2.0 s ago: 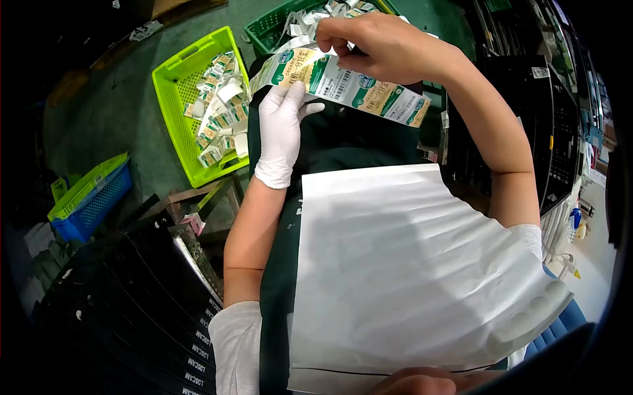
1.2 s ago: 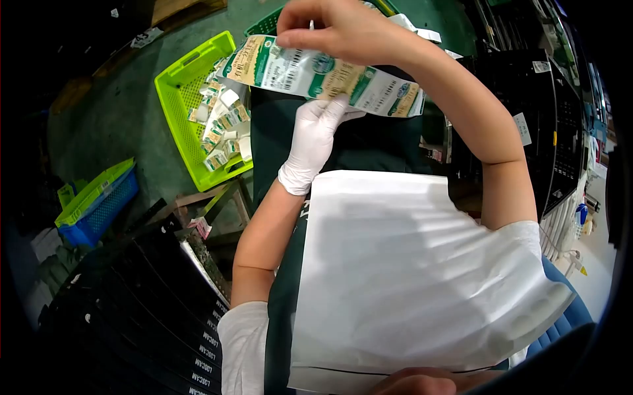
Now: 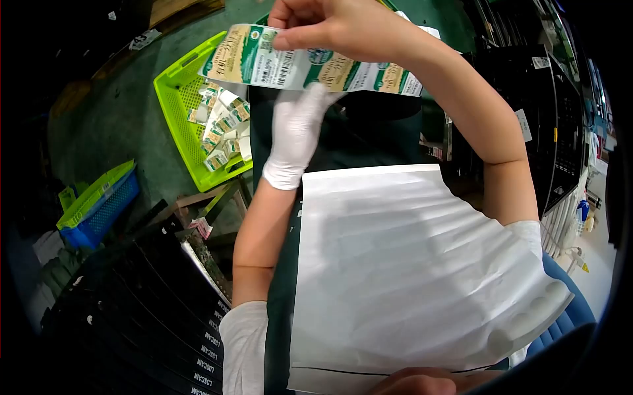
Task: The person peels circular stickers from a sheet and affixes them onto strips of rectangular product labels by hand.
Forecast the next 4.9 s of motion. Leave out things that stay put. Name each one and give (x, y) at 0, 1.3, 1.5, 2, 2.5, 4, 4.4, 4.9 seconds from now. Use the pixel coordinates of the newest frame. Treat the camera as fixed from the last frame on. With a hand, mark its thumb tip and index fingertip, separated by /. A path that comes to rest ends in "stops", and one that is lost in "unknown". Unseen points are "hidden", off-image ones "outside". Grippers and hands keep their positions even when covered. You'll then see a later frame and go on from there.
long strip of rectangular product labels: (312, 67) (333, 57) (333, 57) (313, 68) (307, 67) (269, 134) (292, 151) (311, 147)
left hand: (305, 79)/(322, 60) (273, 71)/(283, 53) (273, 72)/(281, 53) (274, 69)/(276, 47) (277, 66)/(282, 49) (207, 116)/(207, 95) (110, 170)/(104, 181) (101, 138)/(95, 141)
right hand: (281, 41)/(285, 36) (316, 12)/(300, 3) (322, 24)/(309, 14) (320, 51)/(303, 41) (325, 48)/(317, 36) (362, 158)/(351, 144) (432, 177)/(418, 150) (483, 180)/(472, 169)

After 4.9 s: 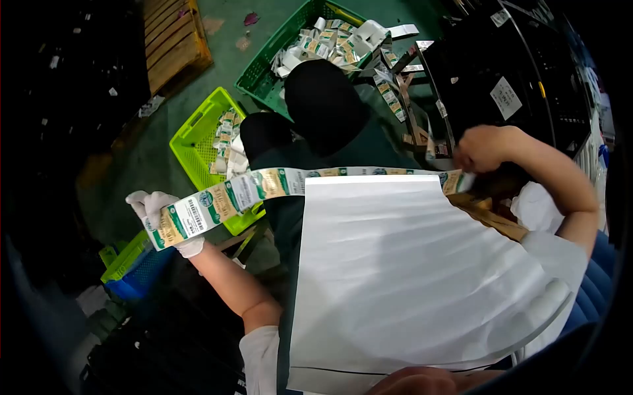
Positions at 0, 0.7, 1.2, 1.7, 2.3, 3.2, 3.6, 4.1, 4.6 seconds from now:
long strip of rectangular product labels: (287, 182) (299, 221) stops
nearly empty white sticker sheet: (410, 276) (354, 251) (306, 137) (308, 156) (302, 154) (290, 159) (295, 155) (409, 61) hidden
left hand: (133, 203)/(130, 206) (201, 342)/(183, 287) (258, 154)/(240, 137) (258, 159)/(259, 162) (252, 158)/(255, 159) (248, 152)/(254, 164) (251, 143)/(255, 152) (464, 153)/(460, 139) (300, 50)/(299, 44)
right hand: (472, 163)/(460, 155) (431, 234)/(397, 210) (292, 118)/(295, 112) (305, 119)/(324, 114) (311, 110)/(311, 106) (275, 95)/(295, 77) (332, 91)/(290, 66) unknown

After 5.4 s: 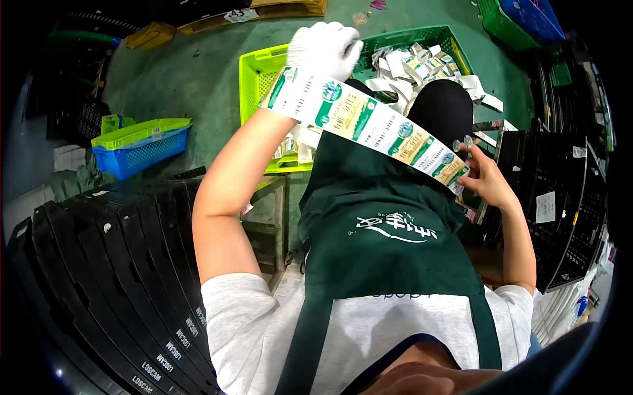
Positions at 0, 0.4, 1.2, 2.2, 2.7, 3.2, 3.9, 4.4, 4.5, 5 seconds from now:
long strip of rectangular product labels: (366, 122) (367, 134) (395, 149) (402, 128) (409, 137) (406, 140) (409, 140) (406, 122) (404, 121) (412, 136)
left hand: (359, 45)/(354, 39) (345, 130)/(358, 106) (383, 146)/(382, 128) (393, 143)/(396, 121) (372, 116)/(379, 102) (375, 115)/(381, 103) (374, 114)/(379, 101) (398, 132)/(404, 123) (395, 125)/(403, 118) (386, 117)/(395, 111)
right hand: (461, 182)/(460, 149) (471, 191)/(472, 163) (415, 146)/(432, 145) (381, 103)/(411, 105) (426, 125)/(431, 121) (413, 125)/(421, 121) (413, 101)/(421, 82) (395, 92)/(398, 82) (405, 89)/(402, 71) (421, 112)/(407, 95)

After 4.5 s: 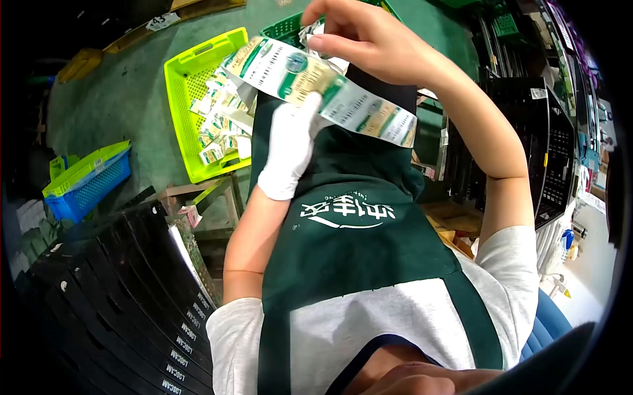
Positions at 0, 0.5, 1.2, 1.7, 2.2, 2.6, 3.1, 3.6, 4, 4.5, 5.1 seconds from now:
long strip of rectangular product labels: (321, 87) (332, 100) (315, 76) (333, 92) (324, 84) (339, 80) (333, 88) (286, 111) (298, 119) (330, 102) (344, 101)
full sheet of round green stickers: hidden hidden hidden hidden hidden hidden hidden (510, 323) (510, 323) (510, 323) (500, 336)
left hand: (314, 94)/(325, 84) (302, 87)/(313, 79) (333, 92)/(333, 76) (299, 76)/(304, 62) (281, 71)/(298, 53) (304, 71)/(316, 58) (305, 78)/(316, 65) (180, 91)/(193, 65) (170, 87)/(169, 59) (253, 40)/(277, 13) (301, 22)/(338, 17)
right hand: (311, 49)/(307, 29) (341, 72)/(320, 56) (299, 31)/(300, 16) (346, 64)/(318, 51) (324, 58)/(323, 46) (351, 36)/(345, 6) (341, 64)/(330, 36) (374, 139)/(372, 118) (414, 147)/(406, 127) (428, 146)/(425, 134) (506, 290)/(520, 298)

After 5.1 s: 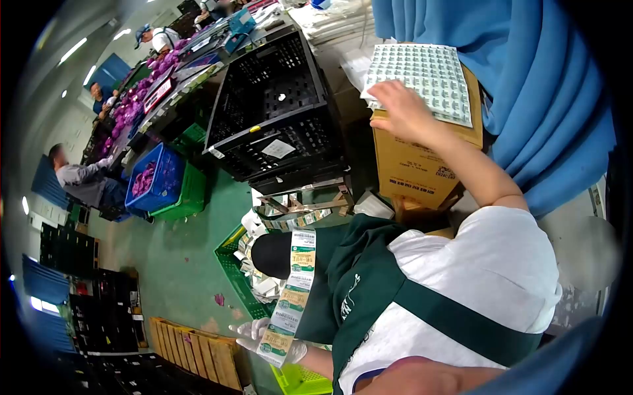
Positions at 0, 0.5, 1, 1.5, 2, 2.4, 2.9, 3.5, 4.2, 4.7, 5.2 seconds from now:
long strip of rectangular product labels: (293, 296) (296, 302) (298, 301) (321, 330) (297, 293) stops
full sheet of round green stickers: (420, 83) (409, 75) (402, 71) (177, 319) (205, 307) (221, 275) (207, 277) (217, 278) (256, 269) (232, 248) (231, 259)
left hand: (241, 340)/(235, 327) (238, 337)/(233, 324) (239, 334)/(236, 318) (299, 298)/(249, 294) (251, 292)/(231, 290) (244, 296)/(231, 289) (238, 305)/(226, 297) (238, 355)/(229, 331) (276, 298)/(259, 305) (237, 302)/(232, 304) (205, 306)/(212, 306)
right hand: (372, 122)/(369, 95) (392, 102)/(401, 102) (406, 48)/(413, 54) (205, 345)/(206, 340) (197, 322)/(203, 322) (356, 118)/(349, 92) (316, 157)/(289, 126) (237, 232)/(241, 233) (268, 245)/(250, 240) (237, 220)/(236, 218) (222, 212)/(241, 204)

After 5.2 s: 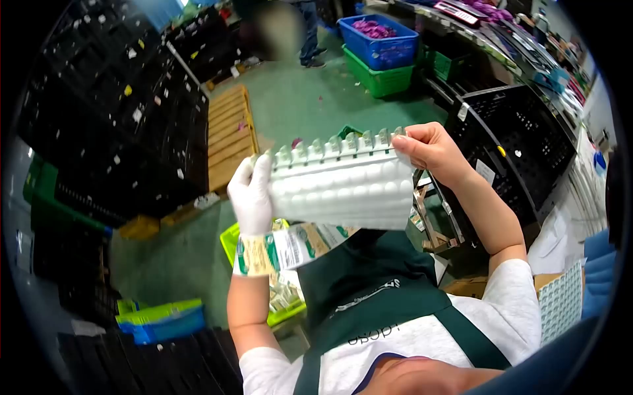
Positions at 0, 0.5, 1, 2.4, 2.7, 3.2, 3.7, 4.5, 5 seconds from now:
long strip of rectangular product labels: (293, 247) (293, 247) (293, 247) (293, 247) (293, 247) (293, 247) (293, 247) (266, 250) (266, 253)
full sheet of round green stickers: (338, 185) (347, 187) (331, 188) (345, 205) (354, 199) (411, 288) (414, 302) (410, 322) (410, 322)
left hand: (264, 159)/(270, 166) (286, 157)/(289, 164) (298, 173)/(299, 170) (305, 184)/(305, 178) (316, 204)/(314, 185) (374, 271)/(397, 258) (361, 289)/(373, 286) (260, 174)/(281, 171) (252, 188)/(254, 183)
right hand: (395, 141)/(413, 162) (401, 1)/outside (329, 175)/(317, 156) (342, 163)/(316, 144) (395, 102)/(395, 63) (400, 136)/(400, 97) (374, 176)/(366, 142) (323, 250)/(310, 224) (335, 240)/(320, 227)

